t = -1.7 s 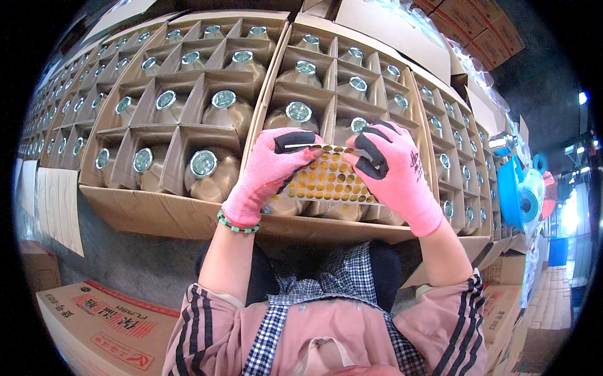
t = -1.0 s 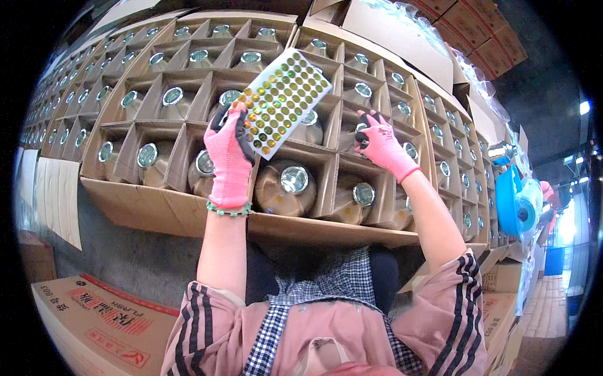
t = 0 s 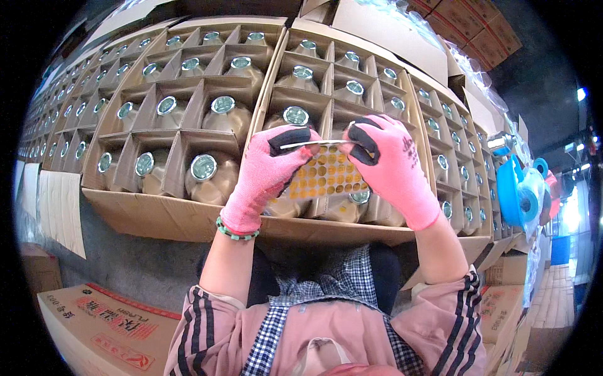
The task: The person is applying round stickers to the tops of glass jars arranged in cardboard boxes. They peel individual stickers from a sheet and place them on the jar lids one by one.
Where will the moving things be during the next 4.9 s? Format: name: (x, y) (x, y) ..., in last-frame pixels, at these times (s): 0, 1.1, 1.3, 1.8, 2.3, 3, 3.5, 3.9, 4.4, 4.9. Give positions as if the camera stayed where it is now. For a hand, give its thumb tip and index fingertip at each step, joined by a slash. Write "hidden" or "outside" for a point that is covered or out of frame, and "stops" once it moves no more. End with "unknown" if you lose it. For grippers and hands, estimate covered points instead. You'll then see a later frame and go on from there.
sheet of round gold stickers: (322, 173) (228, 91) (226, 91) (237, 103) (305, 193) (379, 188) (374, 180) (350, 168) (327, 156) (342, 161)
left hand: (314, 149)/(314, 139) (176, 111)/(187, 107) (177, 113)/(186, 109) (191, 119)/(197, 114) (293, 181)/(290, 173) (363, 158)/(352, 158) (367, 164)/(362, 162) (343, 152)/(343, 147) (322, 140)/(322, 139) (315, 138)/(314, 138)
right hand: (350, 147)/(358, 139) (306, 127)/(308, 119) (296, 132)/(289, 122) (314, 110)/(314, 93) (340, 188)/(345, 171) (396, 173)/(397, 171) (386, 172)/(393, 165) (368, 158)/(375, 149) (347, 149)/(351, 139) (397, 106)/(401, 101)

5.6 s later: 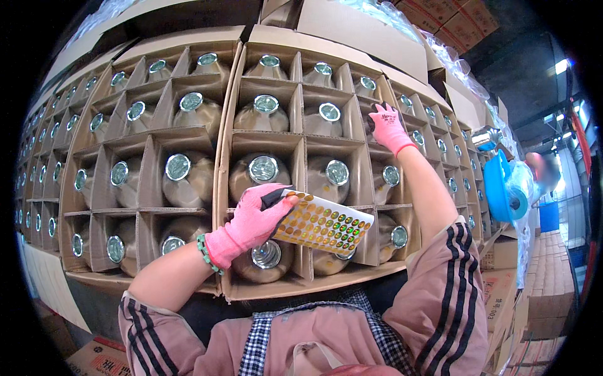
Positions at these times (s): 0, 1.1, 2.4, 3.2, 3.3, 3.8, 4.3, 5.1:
sheet of round gold stickers: (322, 224) (311, 217) (329, 211) (307, 208) (306, 210) (307, 208) (305, 205) (328, 211)
left hand: (294, 199)/(292, 197) (300, 202)/(298, 203) (298, 194)/(298, 201) (294, 193)/(300, 190) (294, 195)/(301, 191) (292, 194)/(297, 188) (290, 190)/(294, 187) (301, 197)/(304, 193)
right hand: (378, 126)/(371, 116) (322, 201)/(326, 188) (332, 126)/(337, 111) (307, 185)/(312, 174) (306, 185)/(312, 175) (311, 187)/(312, 175) (311, 177)/(311, 168) (260, 113)/(255, 104)

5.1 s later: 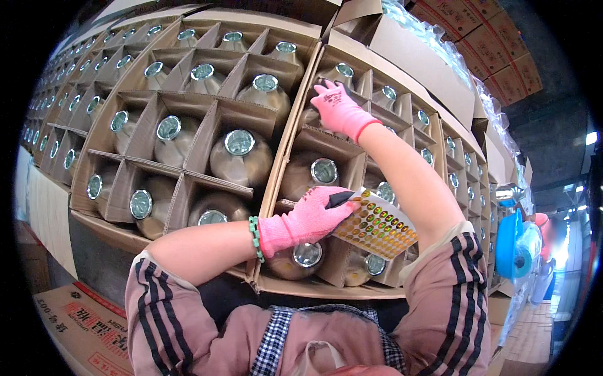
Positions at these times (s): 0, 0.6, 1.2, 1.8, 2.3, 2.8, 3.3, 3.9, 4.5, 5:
sheet of round gold stickers: (375, 226) (365, 214) (361, 229) (367, 228) (365, 228) (367, 227) (374, 223) (377, 232) (380, 233) (376, 245)
left hand: (356, 207)/(356, 204) (353, 198)/(356, 193) (349, 199)/(351, 199) (341, 202)/(341, 201) (338, 204)/(336, 202) (341, 202)/(340, 201) (340, 199)/(339, 195) (348, 205)/(348, 202) (354, 216)/(353, 214) (348, 219)/(348, 217)
right hand: (324, 116)/(321, 106) (367, 192)/(376, 185) (364, 195)/(370, 189) (422, 126)/(426, 120) (416, 124)/(413, 114) (423, 114)/(423, 109) (407, 237)/(414, 221) (421, 237)/(423, 228) (408, 242)/(415, 236) (405, 245)/(409, 236)

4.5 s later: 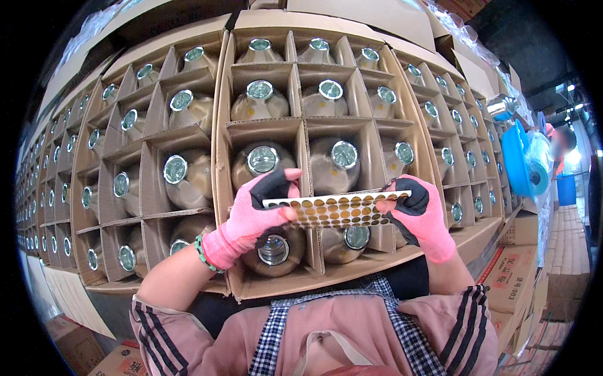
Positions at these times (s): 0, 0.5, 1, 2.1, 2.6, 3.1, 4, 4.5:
sheet of round gold stickers: (337, 209) (337, 223) (336, 222) (335, 227) (336, 219) (336, 214) (334, 208) (335, 212)
left hand: (294, 203)/(300, 197) (294, 206)/(298, 202) (291, 201)/(294, 201) (288, 203)/(291, 203) (285, 196)/(289, 197) (280, 193)/(285, 194) (277, 189)/(282, 191) (289, 193)/(293, 193)
right hand: (379, 207)/(385, 197) (373, 212)/(377, 200) (377, 206)/(379, 198) (374, 209)/(380, 200) (387, 200)/(389, 190) (386, 189)/(392, 174) (390, 191)/(390, 177) (333, 56)/(334, 49)

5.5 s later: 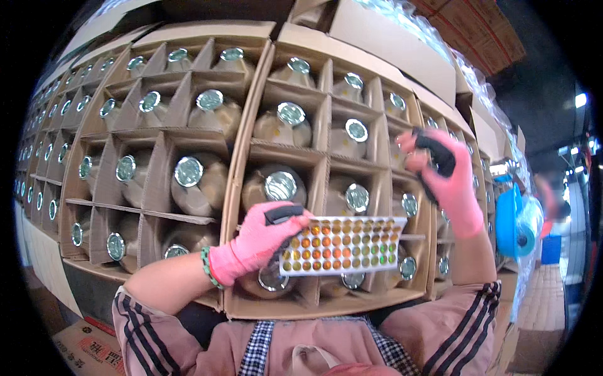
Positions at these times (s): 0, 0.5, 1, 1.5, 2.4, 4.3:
right hand: (403, 155)/(405, 140) (397, 238)/(404, 228) (396, 235)/(404, 227) (398, 235)/(405, 231) (401, 237)/(401, 225) (277, 278)/(242, 255)

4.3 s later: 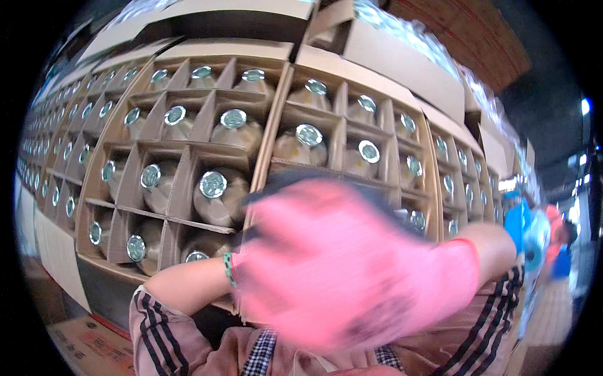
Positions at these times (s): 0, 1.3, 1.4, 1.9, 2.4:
sheet of round gold stickers: hidden (146, 363) outside (62, 316) (170, 253)
closed cardboard box with red print: (94, 348) outside outside hidden hidden
left hand: (322, 234)/(322, 223) (136, 367)/(133, 366) outside (52, 295)/(52, 287) (134, 231)/(140, 229)
right hand: (302, 272)/(275, 251) (300, 285)/(291, 267) (298, 283)/(288, 265) (279, 317)/(271, 292) (268, 325)/(263, 308)

